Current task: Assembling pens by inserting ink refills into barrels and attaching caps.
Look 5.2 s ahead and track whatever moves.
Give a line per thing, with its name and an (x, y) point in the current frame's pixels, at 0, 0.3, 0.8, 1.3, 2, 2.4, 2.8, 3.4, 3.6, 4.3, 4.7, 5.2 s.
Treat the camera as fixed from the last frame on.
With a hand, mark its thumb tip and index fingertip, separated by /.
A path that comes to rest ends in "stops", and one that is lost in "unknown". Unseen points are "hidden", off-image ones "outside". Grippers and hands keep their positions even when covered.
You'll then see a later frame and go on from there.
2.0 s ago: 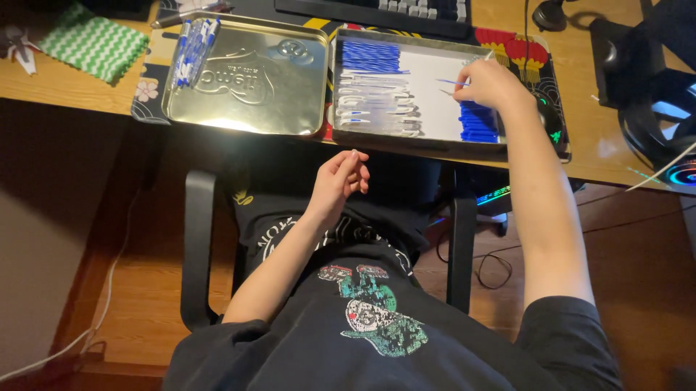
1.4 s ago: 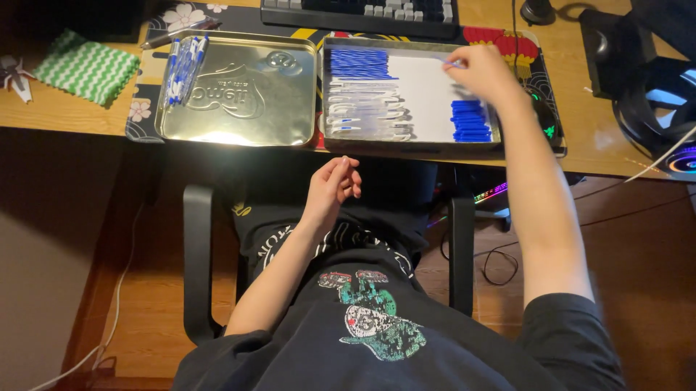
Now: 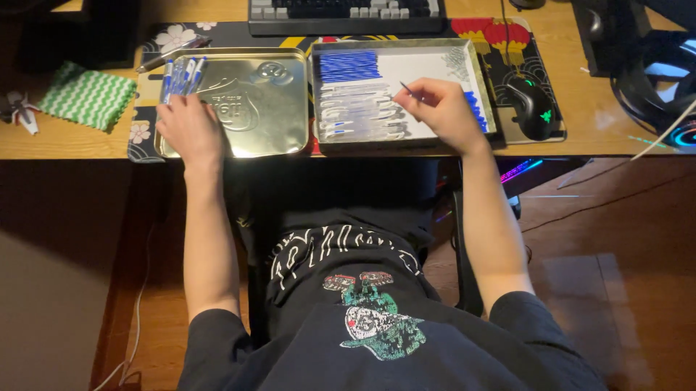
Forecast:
blue ink refill: (411, 92) (441, 120) (443, 148) (423, 157) (400, 169) (375, 178) (400, 163) (406, 182) (402, 184) (400, 193) (407, 187) (399, 178)
clear pen barrel with white clip: hidden hidden hidden (310, 146) (376, 201) (376, 208) (377, 197) (358, 171) (356, 179) (359, 182) (362, 186) (374, 188)
blue pen push-button cap: hidden hidden hidden hidden (388, 192) (389, 200) (388, 192) (358, 153) (336, 157) (335, 165) (345, 169) (374, 182)
clear pen barrel with white clip: hidden (198, 82) (205, 86) (200, 102) stops
blue pen push-button cap: hidden hidden (214, 66) (225, 75) stops
left hand: (208, 111)/(198, 106) (194, 110)/(191, 111) (200, 110)/(190, 108) (299, 151)/(299, 146) (380, 220)/(372, 236) (380, 223)/(376, 240) (385, 213)/(380, 221) (358, 179)/(360, 168) (360, 177)/(357, 164) (363, 180)/(357, 169) (368, 186)/(365, 177) (379, 195)/(375, 187)
right hand: (397, 98)/(397, 98) (422, 125)/(421, 129) (425, 148)/(420, 151) (409, 155)/(398, 154) (400, 177)/(353, 191) (354, 197)/(336, 214) (382, 168)/(369, 188) (386, 174)/(373, 176) (385, 178)/(374, 177) (376, 187)/(364, 181) (386, 186)/(372, 183) (380, 179)/(368, 174)

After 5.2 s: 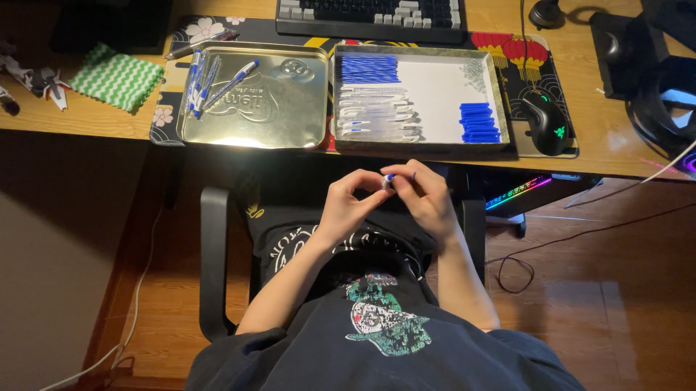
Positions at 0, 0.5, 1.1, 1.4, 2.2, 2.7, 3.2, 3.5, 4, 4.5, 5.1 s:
blue ink refill: (413, 176) (447, 195) (535, 120) (518, 123) (517, 126) (485, 151) (451, 178) (481, 154) (457, 133) (497, 96) (399, 77)
clear pen barrel with white clip: (387, 185) (395, 189) (401, 184) (397, 180) (397, 180) (393, 189) (399, 177) (421, 168) (408, 144) (432, 77) (376, 94)
blue pen push-button cap: (389, 177) (404, 182) (490, 110) (484, 128) (478, 134) (481, 133) (481, 133) (481, 133) hidden hidden hidden
blue ink refill: hidden hidden hidden hidden hidden hidden hidden hidden (391, 175) (400, 166) (401, 163)
left hand: (392, 193)/(388, 184) (396, 196)/(398, 187) (397, 196)/(400, 187) (393, 192)/(397, 183) (394, 191)/(396, 183) (391, 188)/(390, 169) (375, 174)/(387, 167) (382, 179)/(393, 178) (390, 186)/(398, 190) stops
right hand: (395, 175)/(384, 170) (405, 182)/(402, 177) (489, 119)/(490, 111) (495, 137)/(491, 128) (487, 139)/(485, 133) (422, 185)/(416, 181) (422, 184)/(419, 180) (438, 168)/(438, 158) (410, 142)/(406, 133) (446, 95)/(429, 88) (387, 92)/(386, 94)

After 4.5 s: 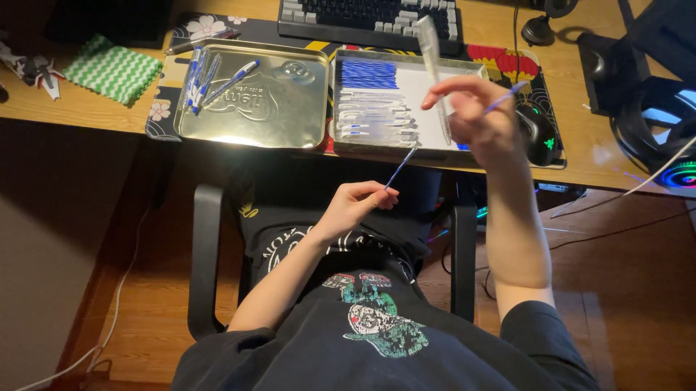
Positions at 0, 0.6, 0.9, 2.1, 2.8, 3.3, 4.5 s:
blue ink refill: (498, 102) (400, 82) (393, 87) (484, 62) (463, 50) (379, 91) (403, 73)
clear pen barrel with white clip: (436, 81) (376, 98) (369, 97) (373, 93) (373, 93) hidden hidden
blue ink refill: (399, 168) (400, 165) (399, 166) (374, 137) (369, 135) (356, 103) (372, 85)
left hand: (387, 193)/(397, 195) (386, 191)/(396, 195) (386, 191)/(396, 195) (369, 170)/(379, 174) (365, 169)/(377, 171) (348, 164)/(364, 149) (367, 173)/(382, 175)
right hand: (449, 99)/(432, 92) (388, 96)/(386, 99) (379, 98)/(381, 105) (478, 73)/(481, 81) (461, 58)/(455, 66) (355, 93)/(356, 96) (408, 86)/(410, 96)

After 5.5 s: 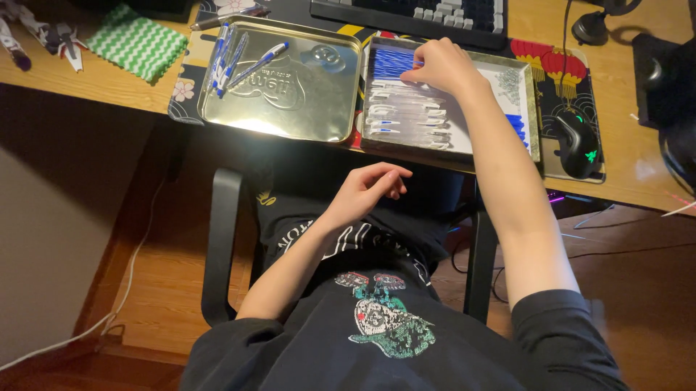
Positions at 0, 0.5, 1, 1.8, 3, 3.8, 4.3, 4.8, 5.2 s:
blue ink refill: (437, 56) (434, 51) (466, 95) (516, 166) (446, 180) (425, 194) (425, 195) (447, 183) (467, 175)
clear pen barrel with white clip: (256, 67) (256, 67) (256, 67) (282, 50) (390, 161) (386, 165) (388, 168) (403, 181) (400, 182)
blue pen push-button cap: (284, 46) (284, 46) (284, 46) (304, 27) (397, 144) (369, 139) (373, 144) (390, 167) (392, 160)
left hand: (397, 174)/(411, 179) outside (453, 213)/(462, 207) (269, 90)/(274, 46) (391, 166)/(397, 158) (388, 163)/(384, 149) (393, 167)/(387, 154) (408, 185)/(405, 175) (407, 185)/(402, 172)
right hand: (404, 77)/(425, 77) (418, 52)/(429, 67) (469, 110)/(463, 125) (500, 160)/(486, 173) (433, 170)/(420, 168) (408, 180)/(402, 172) (407, 179)/(401, 173) (427, 176)/(414, 177) (460, 167)/(433, 175)

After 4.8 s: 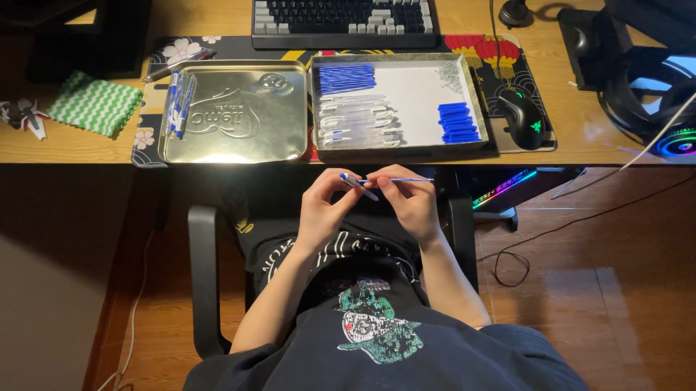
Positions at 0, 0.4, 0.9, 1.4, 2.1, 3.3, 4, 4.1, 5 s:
blue ink refill: (398, 180) (413, 170) (393, 175) (412, 190) (464, 133) (473, 131) (392, 213) (387, 208) (451, 175)
clear pen barrel with white clip: (360, 187) (359, 189) (364, 189) (371, 190) (375, 190) (377, 187) (365, 187) (364, 187) (401, 183)
blue pen push-button cap: (343, 176) (344, 169) (371, 179) (378, 186) (438, 133) (456, 137) stops
left hand: (365, 189)/(361, 181) (366, 190)/(360, 179) (373, 195)/(362, 192) (375, 197)/(373, 191) (375, 200)/(380, 192) (376, 198)/(380, 189) (366, 189)/(364, 163) (365, 189)/(363, 164) (361, 182)/(371, 184)
right hand: (378, 177)/(367, 181) (403, 163)/(383, 175) (367, 184)/(366, 177) (377, 184)/(376, 179) (441, 130)/(440, 126) (460, 140)/(460, 136) (378, 210)/(378, 213) (371, 216)/(370, 216) (412, 186)/(412, 178)

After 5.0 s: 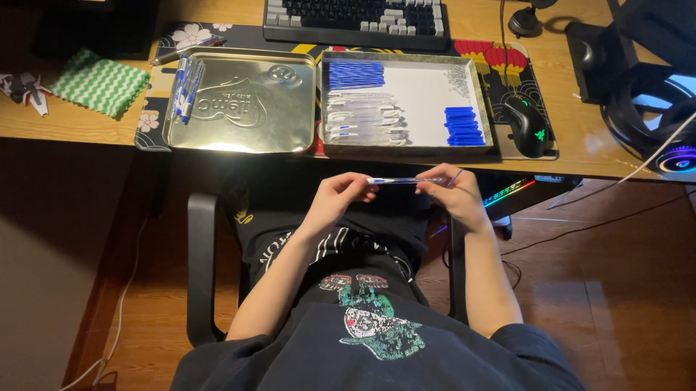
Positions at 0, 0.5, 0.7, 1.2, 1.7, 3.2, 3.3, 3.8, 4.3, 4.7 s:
blue ink refill: (456, 176) (431, 165) (441, 151) (549, 118) (413, 98) (446, 72) (467, 38) (458, 56) (447, 64) (351, 168)
clear pen barrel with white clip: (407, 180) (394, 162) (401, 149) (504, 104) (368, 104) (358, 100) (358, 100) (358, 100) hidden hidden
blue ink refill: hidden (382, 182) (382, 180) (374, 179) (377, 176) (356, 162) (355, 162) (355, 162) (354, 172) (312, 162)
left hand: (366, 177)/(376, 180) (377, 190)/(385, 190) (374, 188)/(382, 189) (370, 186)/(377, 187) (370, 183)/(377, 184) (354, 174)/(357, 172) (354, 174)/(357, 171) (353, 173)/(357, 171) (355, 174)/(354, 176) (318, 162)/(313, 159)
right hand: (416, 184)/(416, 176) (393, 162)/(393, 152) (401, 145)/(401, 137) (505, 107)/(490, 91) (396, 110)/(395, 101) (420, 73)/(417, 72) (453, 55)/(449, 61) (464, 70)/(464, 73) (425, 65)/(421, 66) (339, 170)/(335, 166)

